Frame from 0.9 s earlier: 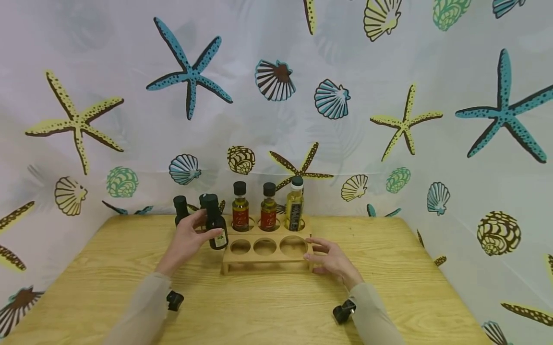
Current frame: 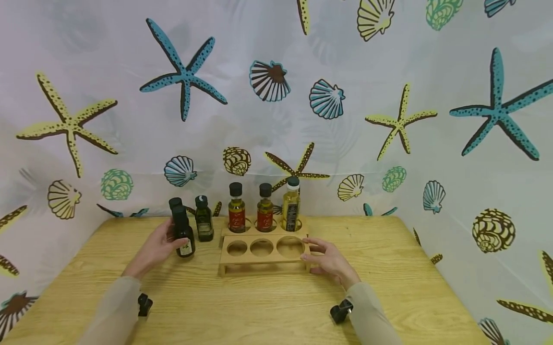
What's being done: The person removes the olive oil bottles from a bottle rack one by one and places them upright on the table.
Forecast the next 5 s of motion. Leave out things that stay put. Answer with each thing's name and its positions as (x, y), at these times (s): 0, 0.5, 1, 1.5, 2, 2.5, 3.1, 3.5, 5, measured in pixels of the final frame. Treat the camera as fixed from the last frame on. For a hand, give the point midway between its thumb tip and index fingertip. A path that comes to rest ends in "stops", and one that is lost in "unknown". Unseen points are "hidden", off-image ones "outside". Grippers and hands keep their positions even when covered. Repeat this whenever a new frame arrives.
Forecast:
dark green oil bottle with white label: (183, 233) (166, 234) (162, 233) (153, 229) (153, 227) (151, 224) stops
left hand: (181, 220) (166, 222) (161, 221) (155, 218) (154, 215) (151, 213) (150, 212) stops

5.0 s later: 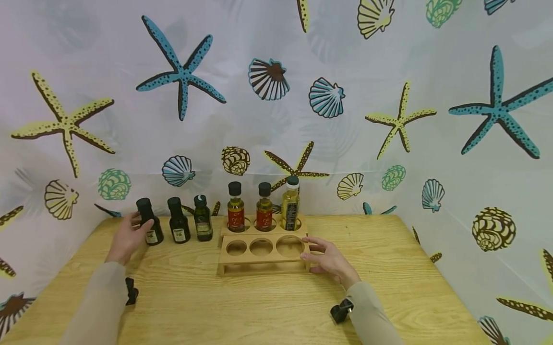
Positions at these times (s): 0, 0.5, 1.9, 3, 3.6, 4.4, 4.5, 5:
left hand: (145, 210) (142, 213) (190, 212) (219, 206) (225, 202) stops

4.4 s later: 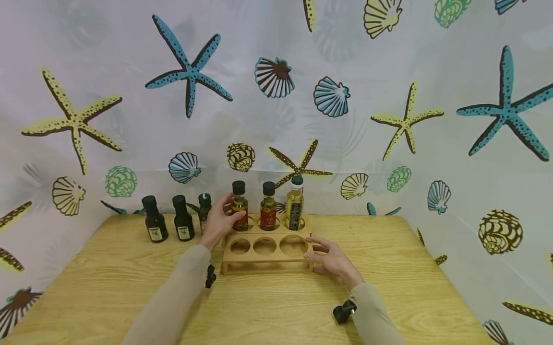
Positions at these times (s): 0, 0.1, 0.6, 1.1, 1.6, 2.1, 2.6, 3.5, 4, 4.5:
yellow oil bottle with red label: (239, 207) (240, 207) (238, 207) (237, 203) (235, 199) (231, 201) (223, 207) (204, 220) (201, 227) (200, 229)
left hand: (229, 198) (229, 198) (230, 197) (230, 191) (228, 187) (222, 189) (214, 193) (197, 203) (195, 210) (191, 212)

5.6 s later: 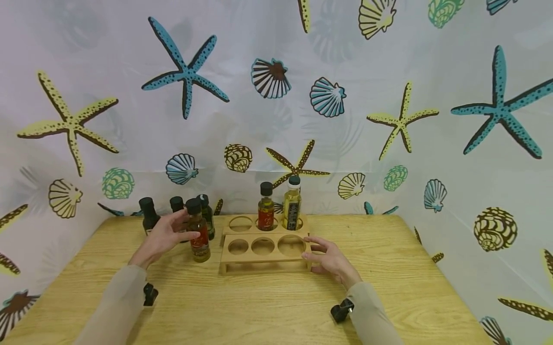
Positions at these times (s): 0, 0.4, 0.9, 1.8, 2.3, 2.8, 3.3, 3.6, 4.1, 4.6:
left hand: (188, 214) (189, 214) (187, 212) (195, 211) (211, 213) (228, 216) (236, 212) (245, 210) (250, 200) (255, 200)

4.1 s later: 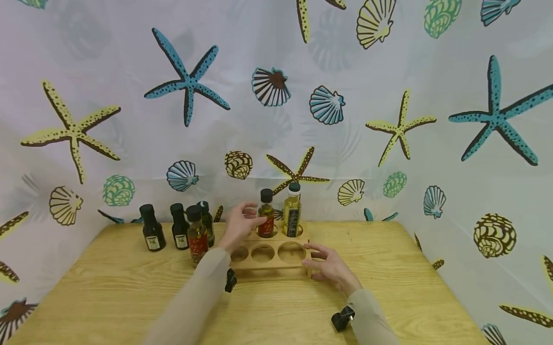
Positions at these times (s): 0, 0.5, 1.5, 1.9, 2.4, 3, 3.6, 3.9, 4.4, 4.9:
yellow oil bottle with red label: (266, 214) (267, 214) (267, 214) (263, 212) (259, 206) (256, 206) (241, 219) (229, 223) (212, 230) (196, 234)
left hand: (251, 206) (255, 206) (257, 206) (253, 203) (248, 193) (244, 193) (234, 206) (221, 209) (205, 215) (193, 219)

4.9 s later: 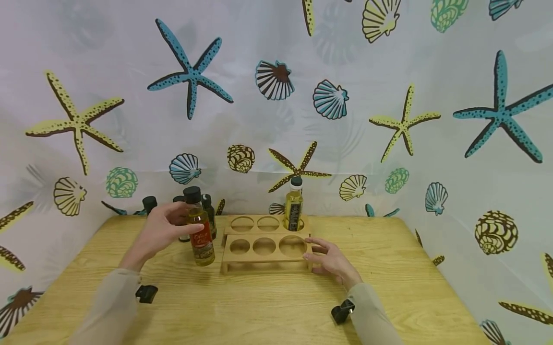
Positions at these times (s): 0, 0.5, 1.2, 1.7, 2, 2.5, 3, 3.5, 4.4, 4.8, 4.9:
yellow oil bottle with red label: (199, 227) (183, 231) (171, 234) stops
left hand: (195, 212) (178, 213) (164, 217) (164, 218) (165, 217) (164, 216) (165, 217) (165, 216) (160, 210) (165, 217) (167, 218)

